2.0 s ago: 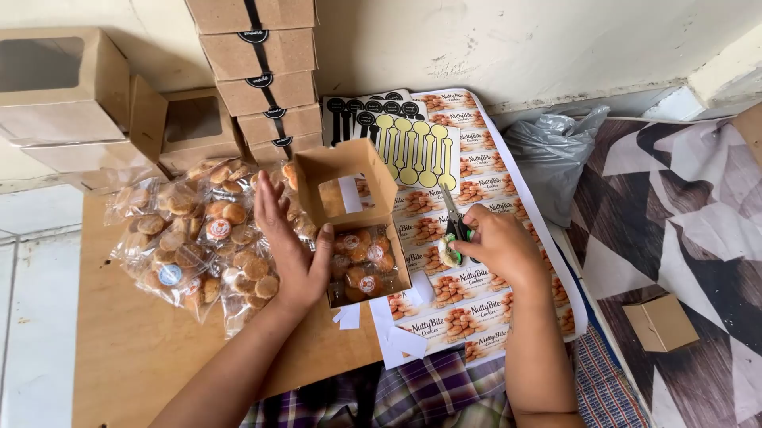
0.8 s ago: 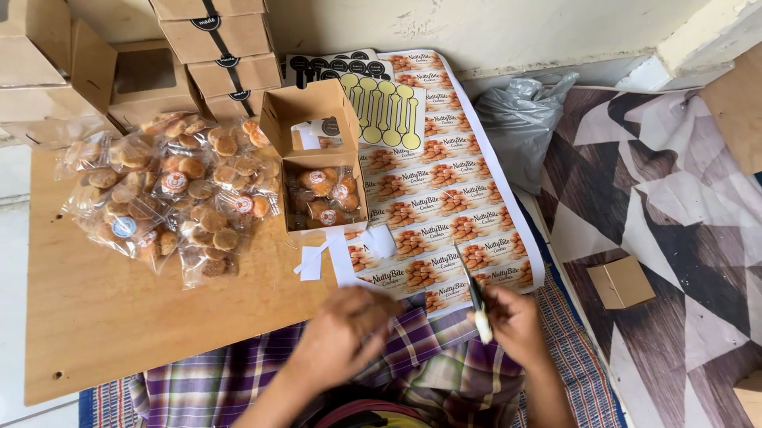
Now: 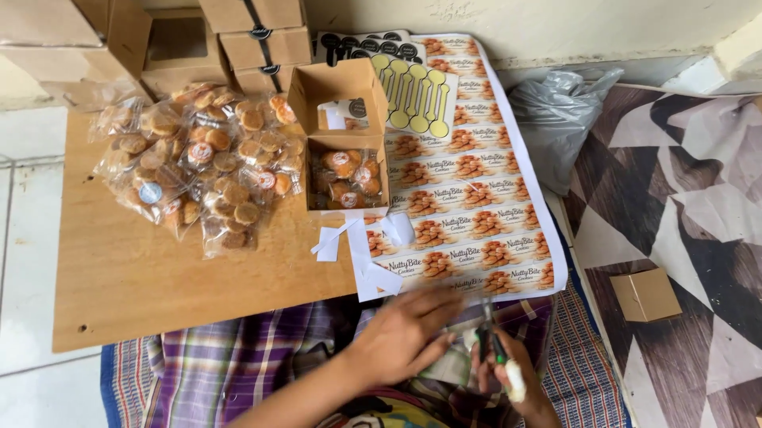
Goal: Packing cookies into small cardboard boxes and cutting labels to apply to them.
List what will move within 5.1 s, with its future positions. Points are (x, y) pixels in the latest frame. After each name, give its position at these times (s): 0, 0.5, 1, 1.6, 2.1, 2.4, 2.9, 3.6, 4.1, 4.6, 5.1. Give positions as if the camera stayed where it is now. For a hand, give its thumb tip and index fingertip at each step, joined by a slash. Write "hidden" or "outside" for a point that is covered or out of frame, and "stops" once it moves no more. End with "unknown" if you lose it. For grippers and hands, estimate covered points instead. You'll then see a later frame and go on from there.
scissors with green and black handles: (493, 336) (486, 329) (470, 345) (468, 340) (466, 329) (465, 327) (456, 317) (454, 308) stops
left hand: (449, 336)/(460, 302) (365, 275)/(388, 252) (436, 341)/(443, 333) (415, 281)/(444, 312) (419, 284)/(445, 301) (450, 333)/(457, 320) (420, 295)/(435, 268) stops
right hand: (497, 367)/(473, 350) (488, 359)/(465, 325) (472, 378)/(470, 343) (477, 365)/(458, 354) (476, 347)/(452, 337) (470, 343)/(451, 342) (470, 344)/(453, 336) (466, 334)/(449, 331) (464, 333)/(445, 332) (466, 330)/(450, 340) (460, 330)/(453, 341)

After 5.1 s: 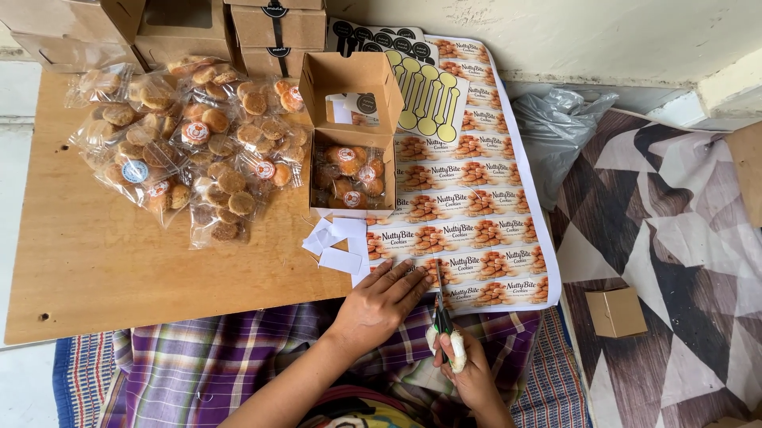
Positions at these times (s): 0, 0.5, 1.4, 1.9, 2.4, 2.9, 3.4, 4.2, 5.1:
scissors with green and black handles: (442, 314) (443, 313) (442, 311) (455, 323) (489, 297) (493, 251) stops
left hand: (412, 301)/(427, 276) (414, 301)/(429, 275) (413, 300)/(429, 275) (414, 297)/(429, 273) (401, 298)/(412, 275) (393, 290)/(401, 276) stops
right hand: (445, 337)/(436, 346) (445, 336)/(439, 351) (445, 330)/(436, 343) (462, 352)/(459, 333) (502, 322)/(501, 322) (511, 264)/(512, 262) (506, 254)/(508, 253) (503, 258)/(510, 253) (507, 265)/(515, 249)

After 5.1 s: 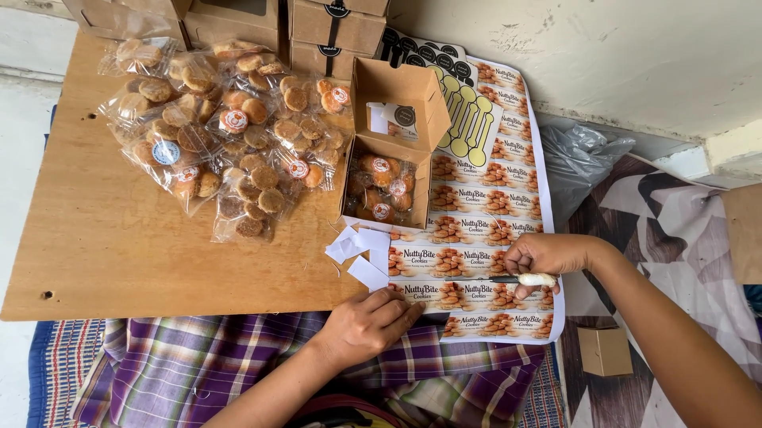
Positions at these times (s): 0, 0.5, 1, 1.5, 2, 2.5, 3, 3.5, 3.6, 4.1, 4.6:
scissors with green and black handles: (502, 279) (496, 280) (495, 279) (487, 284) (491, 280) (491, 282) (485, 282) stops
right hand: (520, 299)/(529, 285) (512, 301)/(518, 287) (508, 299)/(527, 283) (501, 307)/(517, 292) (502, 304)/(520, 287) (498, 307)/(521, 289) (501, 312)/(517, 285) (496, 313)/(516, 290) (496, 313)/(515, 292) (497, 309)/(519, 284) (497, 308)/(512, 281)

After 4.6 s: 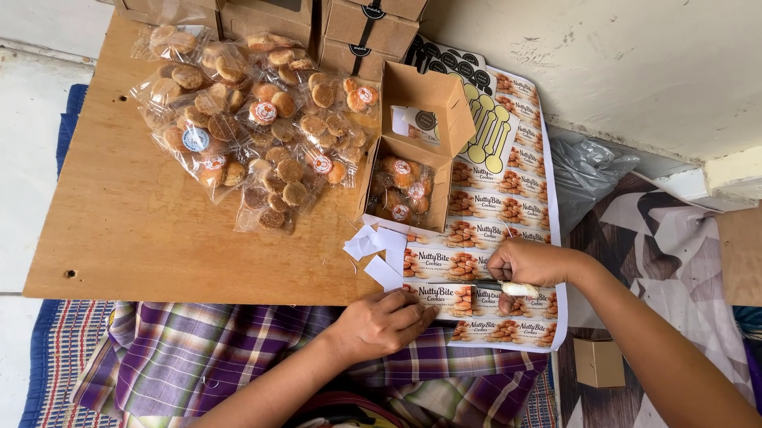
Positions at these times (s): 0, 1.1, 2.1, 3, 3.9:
flat white paper scrap: (383, 273) (383, 273) (383, 273) (333, 250) (334, 251)
left hand: (418, 316)/(434, 306) (418, 316)/(434, 307) (423, 317)/(436, 309) (408, 314)/(394, 267) (388, 311)/(405, 302)
right hand: (501, 311)/(518, 285) (496, 306)/(518, 280) (497, 298)/(503, 291) (490, 310)/(503, 296) (486, 320)/(503, 294)

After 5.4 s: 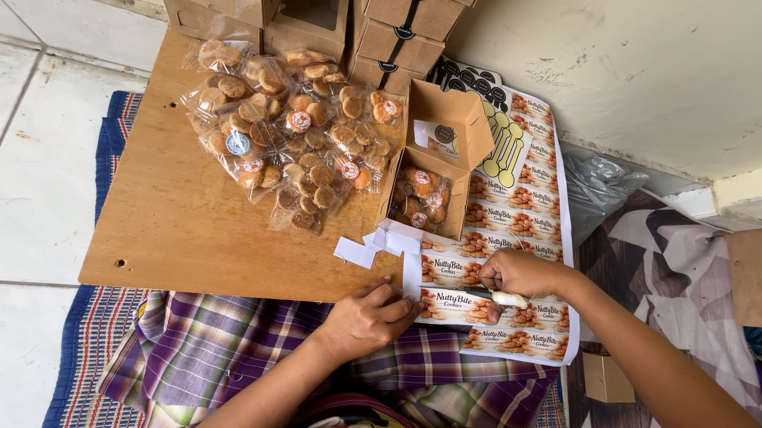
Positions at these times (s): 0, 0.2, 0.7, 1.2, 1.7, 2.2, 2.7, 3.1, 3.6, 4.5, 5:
scissors with green and black handles: (477, 292) (475, 291) (474, 285) (468, 288) (468, 290) (465, 293) (461, 293) (461, 293) (589, 240) (579, 212) (466, 262)
single NuttyBite cookie label: (451, 306) (451, 306) (451, 306) (451, 306) (451, 306) (451, 306) (451, 306) (451, 306) (447, 305) (444, 311) (452, 327)
left hand: (404, 311)/(415, 305) (402, 311)/(415, 304) (409, 312)/(420, 303) (408, 312)/(419, 303) (409, 309)/(419, 304) (405, 310)/(419, 304) (405, 308)/(419, 302) (404, 310)/(417, 304) (401, 311)/(417, 301) (404, 314)/(418, 298) (417, 304)/(430, 293)
right hand: (496, 302)/(506, 296) (488, 320)/(500, 296) (490, 305)/(502, 292) (480, 315)/(490, 301) (478, 309)/(496, 297) (479, 315)/(496, 298) (486, 297)/(494, 297) (487, 294)/(494, 297) (561, 253)/(566, 235) (564, 227)/(590, 217) (444, 276)/(454, 240)

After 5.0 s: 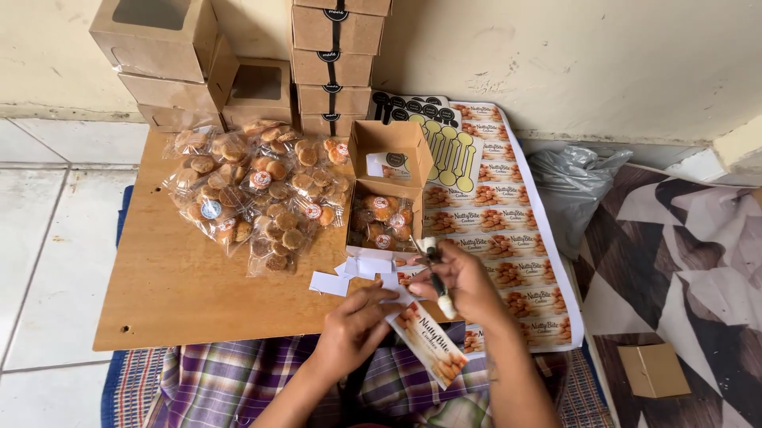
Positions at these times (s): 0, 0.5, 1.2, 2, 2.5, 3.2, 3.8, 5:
scissors with green and black handles: (433, 273) (490, 272) (478, 304) (469, 314) (436, 337) (409, 363) stops
single NuttyBite cookie label: (429, 338) (455, 340) (421, 309) (388, 313) (357, 316) (358, 327) stops
left hand: (390, 322)/(399, 309) (421, 312)/(434, 299) (419, 350)/(409, 267) (416, 307)/(414, 296) (383, 316)/(397, 322) (385, 320)/(390, 338) stops
right hand: (416, 291)/(418, 256) (457, 302)/(454, 284) (442, 297)/(457, 292) (425, 312)/(442, 303) (409, 350)/(399, 319) (403, 394)/(381, 338) (402, 394)/(391, 356) (403, 388)/(388, 323)

